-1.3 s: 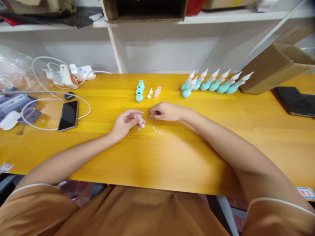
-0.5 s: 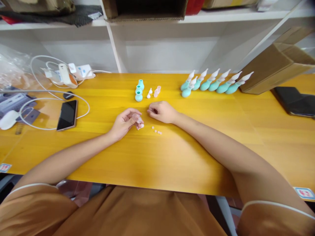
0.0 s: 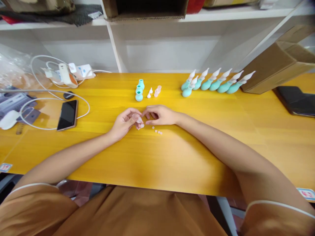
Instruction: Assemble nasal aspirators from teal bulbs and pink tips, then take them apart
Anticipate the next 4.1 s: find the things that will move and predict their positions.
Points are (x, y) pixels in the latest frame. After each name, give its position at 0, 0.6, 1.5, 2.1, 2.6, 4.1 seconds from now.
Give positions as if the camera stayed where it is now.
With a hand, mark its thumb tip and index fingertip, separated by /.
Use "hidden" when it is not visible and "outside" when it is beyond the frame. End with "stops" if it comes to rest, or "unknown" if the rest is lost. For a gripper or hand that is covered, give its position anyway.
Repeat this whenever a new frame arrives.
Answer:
translucent pink connector: (139, 123) (138, 117) (140, 118) (138, 115) (138, 115) (139, 117)
right hand: (145, 124)/(142, 118) (144, 116)/(145, 114) (146, 110)/(146, 110) (147, 109)/(146, 108) (146, 113)/(145, 111) (146, 117)/(150, 116)

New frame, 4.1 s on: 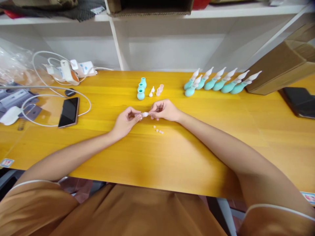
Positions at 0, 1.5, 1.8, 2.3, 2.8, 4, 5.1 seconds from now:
translucent pink connector: (141, 116) (142, 118) (142, 118) (142, 119) (142, 120) (140, 116) (143, 109)
white nozzle tip: (145, 115) (146, 117) (146, 117) (145, 118) (146, 120) (145, 115) (149, 109)
left hand: (144, 116)/(138, 115) (144, 118)/(141, 117) (144, 119)/(141, 117) (144, 120)/(140, 118) (146, 122)/(142, 120) (144, 116)/(138, 114) (142, 97)/(138, 93)
right hand: (148, 116)/(152, 115) (149, 119)/(151, 118) (148, 122)/(151, 118) (147, 123)/(150, 120) (147, 123)/(151, 121) (144, 118)/(144, 116) (147, 112)/(148, 108)

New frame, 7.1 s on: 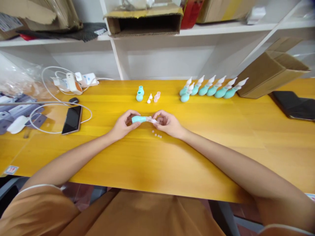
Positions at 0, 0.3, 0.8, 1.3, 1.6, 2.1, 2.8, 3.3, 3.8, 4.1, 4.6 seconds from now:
left hand: (141, 123)/(139, 116) (141, 123)/(136, 115) (142, 122)/(136, 115) (142, 125)/(138, 117) (142, 127)/(138, 118) (143, 128)/(139, 119) (143, 129)/(139, 120) (142, 131)/(139, 122) (143, 126)/(139, 116) (142, 126)/(139, 117) (142, 130)/(140, 120)
right hand: (151, 126)/(154, 120) (151, 125)/(154, 119) (151, 124)/(153, 119) (152, 126)/(156, 124) (152, 127)/(156, 125) (154, 130)/(156, 127) (153, 130)/(155, 126) (153, 131)/(155, 127) (153, 124)/(157, 123) (154, 125)/(156, 124) (155, 127)/(156, 127)

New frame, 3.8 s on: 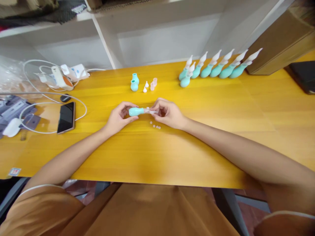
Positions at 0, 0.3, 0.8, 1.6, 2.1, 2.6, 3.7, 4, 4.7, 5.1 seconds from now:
translucent pink connector: (147, 111) (147, 112) (147, 114) (148, 116) (145, 114) (146, 115) (139, 109) (142, 113) (223, 48) (204, 67)
white nozzle tip: (153, 112) (153, 114) (153, 115) (153, 117) (151, 114) (150, 115) (144, 107) (147, 111) (228, 38) (209, 61)
teal bulb: (135, 111) (136, 112) (136, 115) (137, 117) (134, 115) (134, 116) (132, 114) (134, 119) (215, 66) (196, 77)
left hand: (139, 119)/(135, 108) (138, 119)/(135, 109) (139, 122)/(136, 112) (140, 124)/(137, 114) (140, 119)/(137, 112) (140, 122)/(139, 114) (137, 116)/(134, 110) (141, 124)/(137, 113) (135, 122)/(136, 109) (134, 121)/(137, 112)
right hand: (150, 115)/(154, 113) (152, 116)/(153, 115) (152, 118)/(153, 118) (153, 120)/(153, 121) (150, 119)/(149, 115) (149, 117)/(150, 115) (153, 108)/(150, 110) (150, 110)/(152, 111) (228, 36)/(225, 36) (215, 55)/(214, 56)

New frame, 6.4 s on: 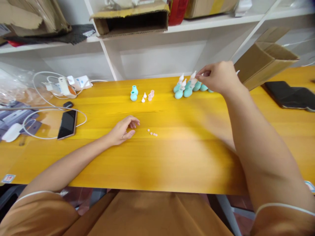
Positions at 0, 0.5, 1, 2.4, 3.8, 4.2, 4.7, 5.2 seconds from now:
white nozzle tip: (143, 100) (143, 100) (143, 100) (150, 124) stops
left hand: (135, 130)/(138, 123) (135, 131)/(139, 124) (135, 131)/(139, 126) (147, 129)/(146, 129) (148, 125)/(146, 124) stops
right hand: (199, 77)/(197, 77) (200, 76)/(199, 74) (147, 92)/(145, 92) (152, 124)/(151, 122) stops

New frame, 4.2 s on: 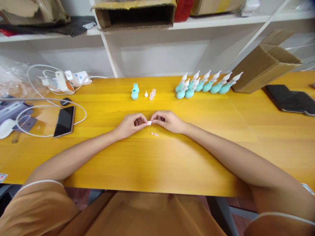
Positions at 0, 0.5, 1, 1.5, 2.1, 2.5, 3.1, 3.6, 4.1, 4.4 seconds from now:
translucent pink connector: (152, 96) (152, 96) (152, 96) (152, 96) (152, 96) (152, 96) (150, 97) (151, 102) (142, 120) (143, 119)
left hand: (149, 124)/(146, 124) (149, 124)/(147, 123) (149, 125)/(146, 124) (146, 125)/(147, 124) (145, 123)/(146, 120) (143, 123)/(145, 119) (142, 124)/(145, 119) (143, 124)/(146, 119) (149, 125)/(144, 121) (147, 120)/(146, 119)
right hand: (152, 121)/(151, 122) (151, 122)/(151, 123) (151, 123)/(151, 124) (151, 123)/(151, 124) (153, 120)/(152, 120) (154, 116)/(154, 116) (151, 99)/(149, 96) (151, 105)/(152, 100) (142, 122)/(147, 119) (152, 132)/(154, 131)

